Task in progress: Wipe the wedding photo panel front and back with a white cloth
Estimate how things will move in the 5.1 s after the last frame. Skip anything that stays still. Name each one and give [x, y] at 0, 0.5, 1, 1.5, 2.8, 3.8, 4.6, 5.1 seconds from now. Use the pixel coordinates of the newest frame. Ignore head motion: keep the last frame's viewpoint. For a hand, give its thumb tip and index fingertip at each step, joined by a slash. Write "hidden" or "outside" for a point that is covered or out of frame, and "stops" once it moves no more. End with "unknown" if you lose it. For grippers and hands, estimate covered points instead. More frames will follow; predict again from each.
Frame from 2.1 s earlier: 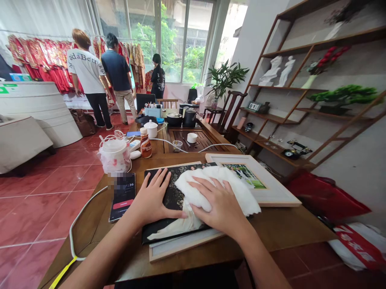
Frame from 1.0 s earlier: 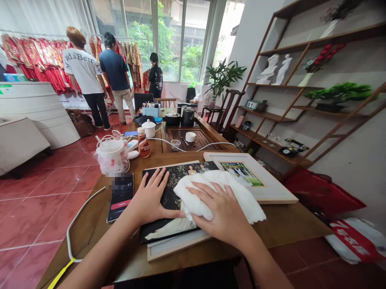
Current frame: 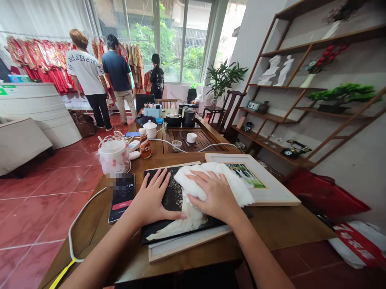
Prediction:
white cloth: [213, 185] [221, 196] [213, 183] [219, 192] [217, 190] [222, 198] [219, 198] [215, 185]
right hand: [191, 196]/[186, 178] [197, 212]/[190, 190] [191, 194]/[186, 177] [195, 205]/[189, 184] [194, 205]/[188, 184] [198, 215]/[190, 191] [196, 217]/[187, 193] [192, 200]/[187, 180]

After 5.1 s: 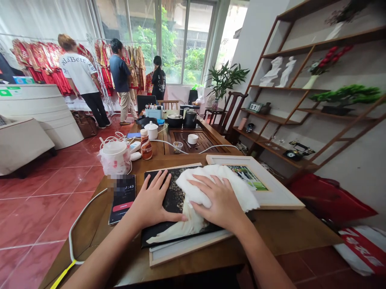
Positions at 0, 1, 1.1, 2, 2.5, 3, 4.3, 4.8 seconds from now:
white cloth: [217, 188] [221, 200] [220, 197] [218, 186] [216, 196] [216, 187] [218, 185] [215, 194]
right hand: [194, 202]/[188, 182] [197, 219]/[188, 195] [197, 215]/[189, 192] [194, 199]/[188, 180] [194, 216]/[185, 192] [192, 202]/[187, 181] [195, 197]/[190, 178] [193, 213]/[185, 190]

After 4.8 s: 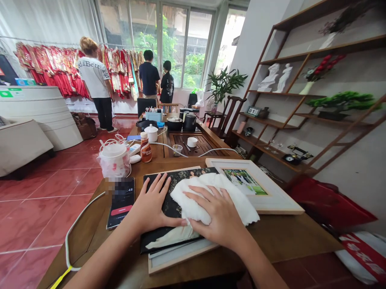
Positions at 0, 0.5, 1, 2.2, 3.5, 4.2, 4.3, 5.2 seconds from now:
white cloth: [214, 198] [213, 195] [220, 193] [223, 190] [209, 191] [211, 190] [211, 190] [214, 193]
right hand: [193, 217]/[185, 194] [189, 211]/[183, 190] [196, 204]/[190, 184] [202, 202]/[196, 184] [193, 211]/[185, 194] [193, 206]/[187, 191] [192, 205]/[186, 189] [193, 208]/[187, 188]

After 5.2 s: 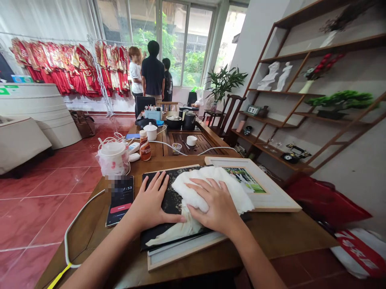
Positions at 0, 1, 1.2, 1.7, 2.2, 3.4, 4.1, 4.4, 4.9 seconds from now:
white cloth: [213, 190] [217, 196] [221, 201] [214, 189] [217, 193] [217, 192] [218, 200] [212, 188] [218, 201]
right hand: [191, 206]/[185, 186] [195, 218]/[187, 191] [196, 220]/[189, 194] [191, 202]/[187, 181] [193, 207]/[188, 184] [193, 207]/[187, 187] [201, 223]/[188, 200] [195, 207]/[186, 188] [200, 224]/[188, 201]

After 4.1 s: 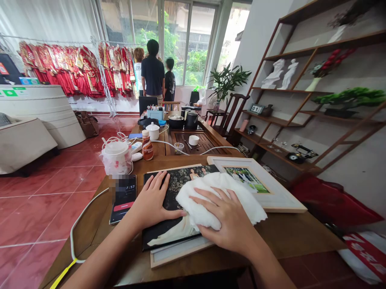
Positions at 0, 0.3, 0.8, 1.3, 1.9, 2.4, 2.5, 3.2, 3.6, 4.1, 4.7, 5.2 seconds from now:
white cloth: [221, 199] [215, 187] [221, 201] [212, 186] [214, 186] [223, 198] [222, 197] [224, 201] [214, 186] [222, 198] [221, 198] [214, 186]
right hand: [203, 222]/[190, 199] [197, 206]/[188, 187] [202, 224]/[191, 200] [193, 203]/[185, 184] [194, 201]/[188, 182] [200, 216]/[192, 193] [200, 213]/[192, 191] [200, 216]/[192, 194] [193, 198]/[188, 180] [198, 214]/[192, 192] [197, 215]/[190, 192] [191, 198]/[187, 180]

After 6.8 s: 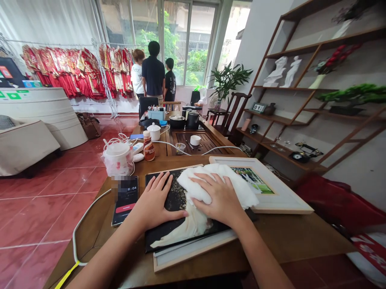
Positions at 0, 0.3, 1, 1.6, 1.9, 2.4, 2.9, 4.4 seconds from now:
white cloth: [218, 186] [222, 193] [218, 190] [215, 185] [222, 196] [214, 186] [222, 194] [223, 197]
right hand: [195, 199]/[190, 181] [199, 210]/[192, 189] [197, 207]/[190, 187] [193, 200]/[188, 181] [199, 215]/[192, 193] [192, 202]/[187, 183] [198, 211]/[191, 189] [199, 213]/[192, 190]

